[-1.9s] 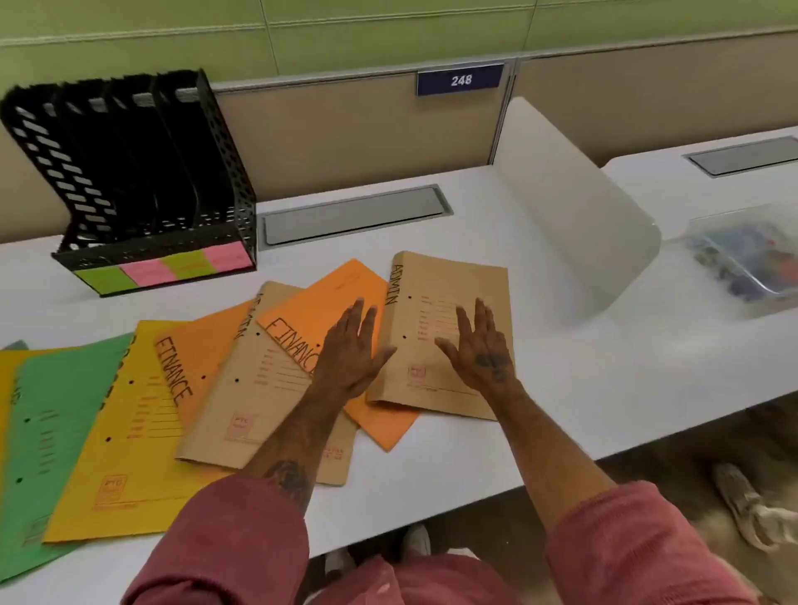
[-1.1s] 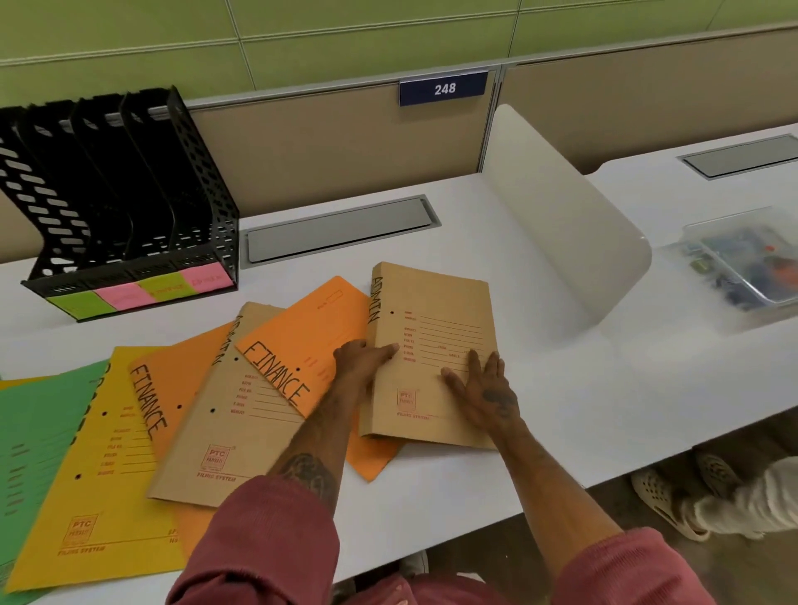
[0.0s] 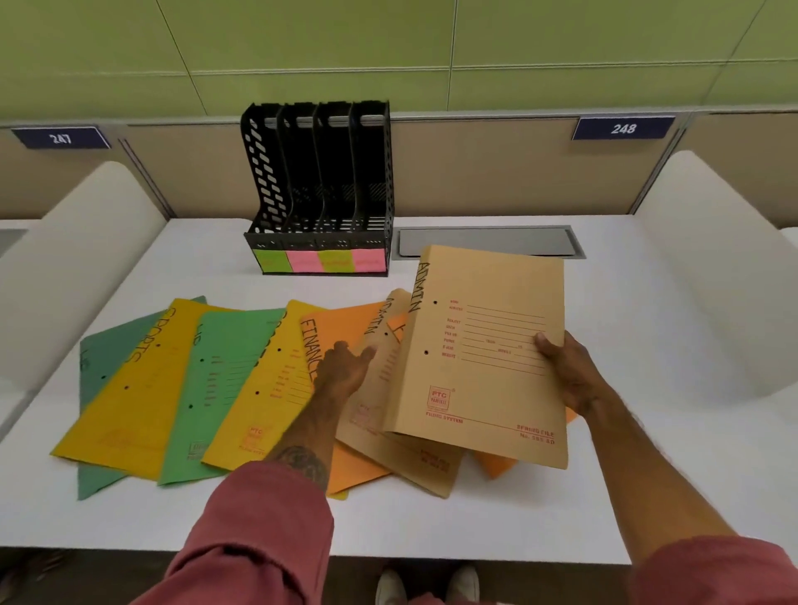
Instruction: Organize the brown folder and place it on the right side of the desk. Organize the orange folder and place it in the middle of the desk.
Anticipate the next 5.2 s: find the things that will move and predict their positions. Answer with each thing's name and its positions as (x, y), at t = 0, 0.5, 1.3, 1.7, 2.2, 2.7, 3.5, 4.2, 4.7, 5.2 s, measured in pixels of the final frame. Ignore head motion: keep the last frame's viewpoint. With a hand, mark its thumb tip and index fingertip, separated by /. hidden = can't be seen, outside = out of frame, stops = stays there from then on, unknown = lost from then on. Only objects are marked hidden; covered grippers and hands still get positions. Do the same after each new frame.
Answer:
brown ADMIN folder: (484, 354) (487, 353) (447, 320) (449, 319) (400, 317) (455, 324) hidden hidden hidden hidden
brown ADMIN folder: (380, 393) (382, 378) (277, 265) (364, 292) (402, 297) (456, 313) (611, 370) (631, 393) (630, 386) (665, 377)
left hand: (375, 345)/(346, 349) (384, 380)/(334, 361) (200, 269)/(188, 266) (289, 293)/(283, 292) (342, 313)/(322, 288) (402, 295)/(388, 264) (615, 353)/(584, 342) (645, 366)/(600, 365) (624, 333)/(570, 314) (516, 336)/(480, 296)
right hand: (534, 333)/(529, 328) (539, 332)/(536, 327) (492, 294)/(493, 290) (462, 292)/(460, 286) (491, 275)/(451, 285) (521, 303)/(514, 296) (697, 338)/(697, 334) (720, 351)/(727, 353) (688, 340)/(704, 332) (561, 326)/(580, 295)

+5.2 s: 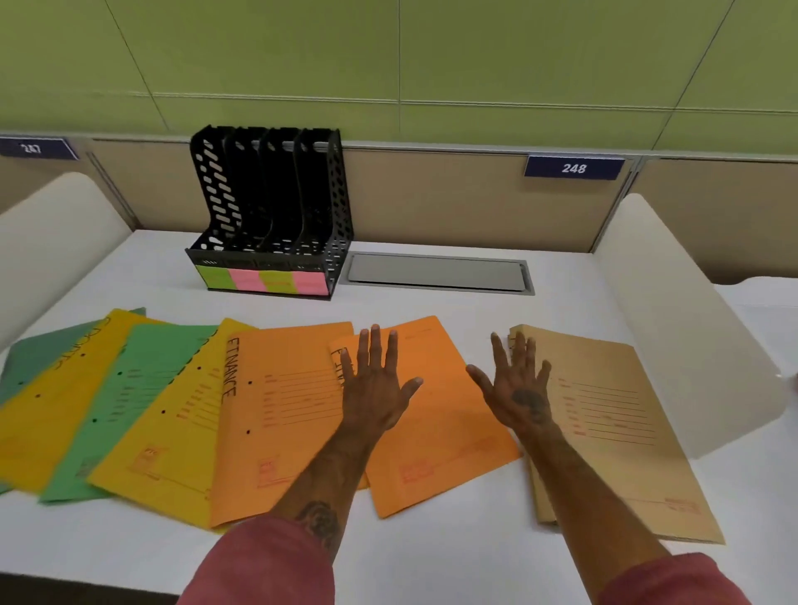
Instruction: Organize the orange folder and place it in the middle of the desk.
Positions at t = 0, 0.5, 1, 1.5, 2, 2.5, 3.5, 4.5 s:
orange FINANCE folder: (426, 412) (426, 412) (426, 412) (417, 405) (367, 385) (294, 403) (346, 393) (430, 416)
orange FINANCE folder: (284, 418) (284, 418) (284, 418) (284, 418) (284, 418) (284, 418) (347, 415) (428, 428)
left hand: (420, 374)/(388, 328) (374, 383)/(342, 341) (380, 394)/(340, 366) (389, 385)/(354, 392) (324, 356)/(322, 345) (245, 386)/(224, 383) (311, 364)/(299, 333) (398, 382)/(374, 365)
right hand: (472, 365)/(499, 335) (419, 378)/(443, 343) (428, 385)/(450, 360) (431, 393)/(462, 374) (394, 363)/(433, 360) (319, 387)/(358, 372) (384, 376)/(420, 378) (489, 398)/(501, 393)

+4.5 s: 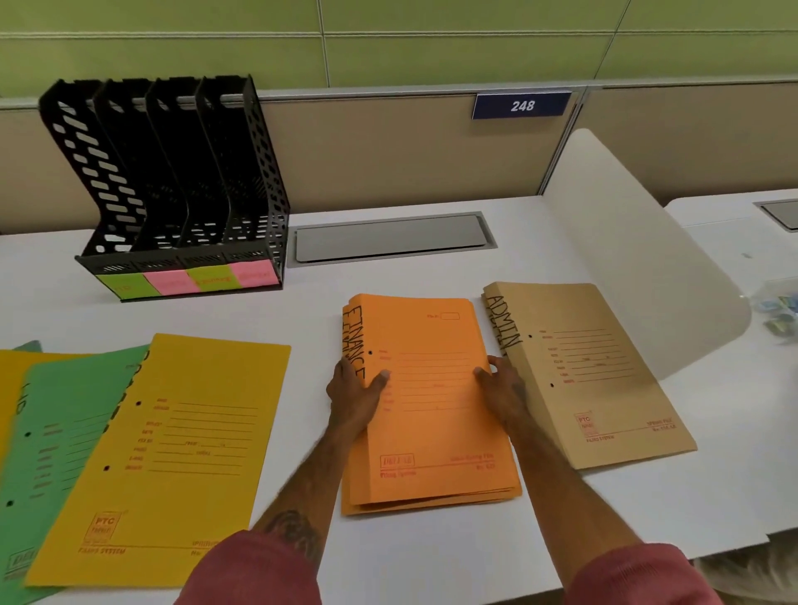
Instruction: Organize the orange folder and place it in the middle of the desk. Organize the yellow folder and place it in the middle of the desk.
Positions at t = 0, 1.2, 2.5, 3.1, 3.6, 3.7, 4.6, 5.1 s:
yellow SPORTS folder: (175, 455) (175, 455) (175, 455) (158, 458) (129, 440) (115, 445) (104, 451) (67, 453)
yellow SPORTS folder: (12, 393) (12, 393) (12, 393) (12, 393) (12, 393) (12, 393) outside outside
left hand: (388, 370)/(355, 355) (282, 399)/(247, 354) (112, 474)/(85, 432) (101, 447)/(109, 426) (34, 446)/(42, 412) (12, 450)/(27, 417) outside outside
right hand: (481, 366)/(489, 356) (372, 361)/(398, 319) (147, 486)/(222, 429) (171, 480)/(221, 430) (196, 396)/(241, 389) (188, 401)/(211, 394) (138, 420)/(164, 406) (105, 423)/(136, 406)

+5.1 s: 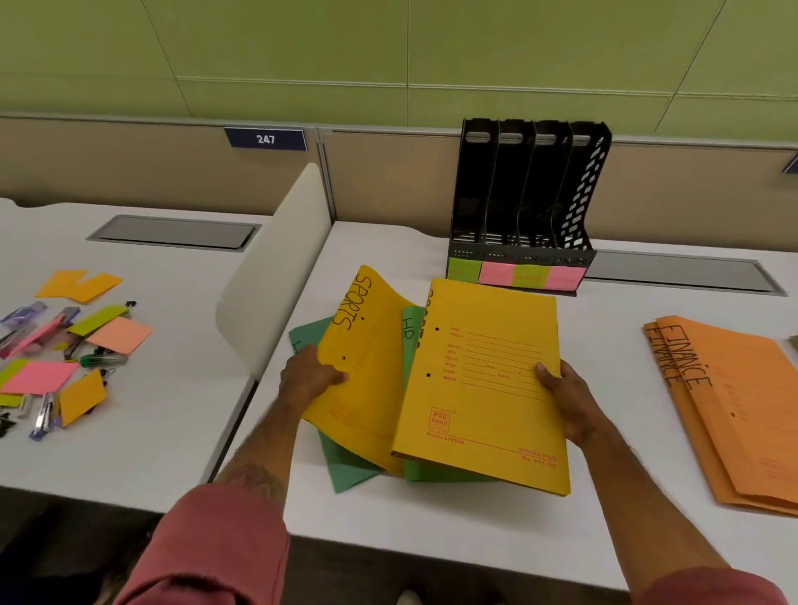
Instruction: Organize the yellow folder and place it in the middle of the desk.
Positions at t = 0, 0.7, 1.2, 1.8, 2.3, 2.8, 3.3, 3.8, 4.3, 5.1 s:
yellow SPORTS folder: (486, 380) (499, 375) (501, 376) (533, 370) hidden hidden hidden hidden (598, 407) (589, 403)
yellow SPORTS folder: (364, 372) (370, 287) (473, 349) (532, 361) (577, 365) (578, 362) (543, 369) (559, 403) (598, 398) (590, 394)
light green HR folder: (415, 380) (415, 380) (415, 380) (415, 380) (451, 396) (426, 376) (378, 394) (385, 395) stops
left hand: (348, 375)/(320, 359) (321, 306)/(305, 286) (416, 363)/(389, 332) (486, 368)/(459, 344) (462, 405)/(411, 390) (409, 397)/(395, 388) (345, 421)/(321, 421) (491, 356)/(492, 375) (547, 368)/(531, 366) (545, 368)/(508, 363)
right hand: (538, 362)/(535, 358) (555, 352)/(556, 346) (570, 334)/(546, 334) (590, 357)/(587, 341) (640, 356)/(637, 340) (636, 350)/(624, 338) (603, 356)/(594, 344) (616, 392)/(604, 379) (638, 388)/(641, 384) (629, 390)/(653, 380)

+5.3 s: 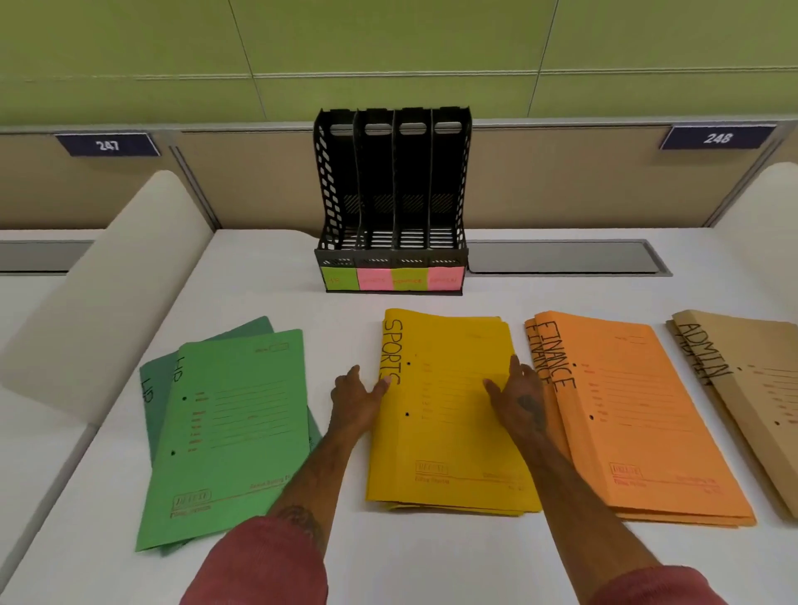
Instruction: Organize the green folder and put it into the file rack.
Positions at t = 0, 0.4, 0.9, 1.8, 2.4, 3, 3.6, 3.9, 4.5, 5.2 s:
light green HR folder: (234, 434) (234, 434) (234, 434) (231, 421) (239, 424) (281, 428) (280, 426) (280, 426) (286, 398) (284, 190)
dark green HR folder: (160, 393) (160, 393) (160, 393) (160, 393) (246, 420) (302, 423) (310, 421) (314, 420) (320, 418) (320, 418)
left hand: (388, 377)/(353, 367) (276, 415)/(236, 391) (178, 450)/(145, 421) (160, 438)/(148, 429) (190, 448)/(167, 436) (227, 440)/(215, 423) (227, 438)/(203, 395) (246, 445)/(211, 404) (248, 379)/(240, 355) (261, 258)/(246, 210)
right hand: (486, 380)/(518, 357) (369, 380)/(398, 336) (249, 425)/(281, 375) (275, 403)/(296, 371) (289, 415)/(290, 388) (329, 433)/(344, 424) (280, 435)/(324, 394) (288, 453)/(332, 415) (284, 399)/(322, 387) (258, 131)/(271, 132)

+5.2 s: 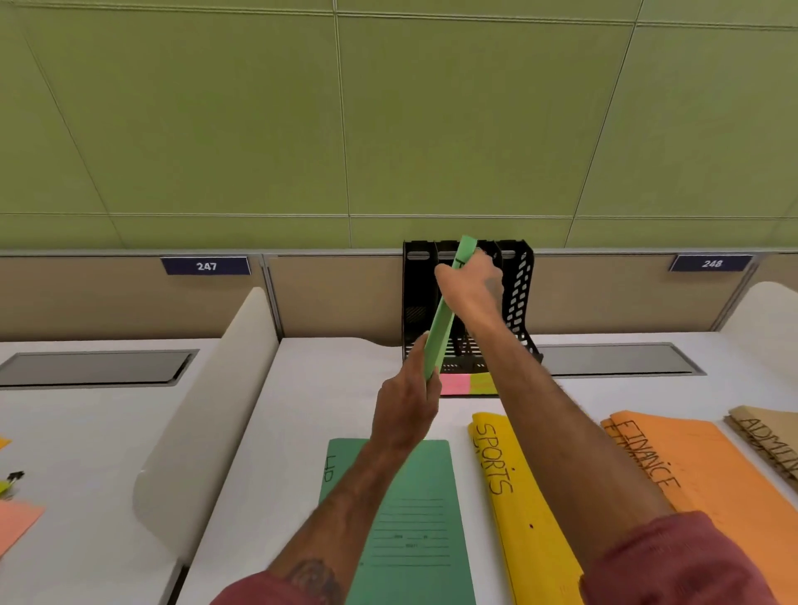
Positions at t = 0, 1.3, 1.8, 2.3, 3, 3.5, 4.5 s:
light green HR folder: (445, 312) (423, 267) (414, 286) (412, 295) stops
dark green HR folder: (401, 524) (401, 524) (401, 524) (401, 524) (401, 524) (401, 524) (402, 449)
left hand: (435, 370)/(422, 329) (421, 387)/(404, 348) (420, 388)/(401, 348) (401, 392)/(376, 353) (372, 505)/(348, 455) (361, 552)/(327, 511) (386, 428)/(395, 419)
right hand: (446, 270)/(451, 270) (426, 260)/(441, 242) (396, 283)/(436, 264) (404, 338)/(441, 316) (415, 487)/(438, 455) (411, 538)/(439, 502) (423, 388)/(440, 383)

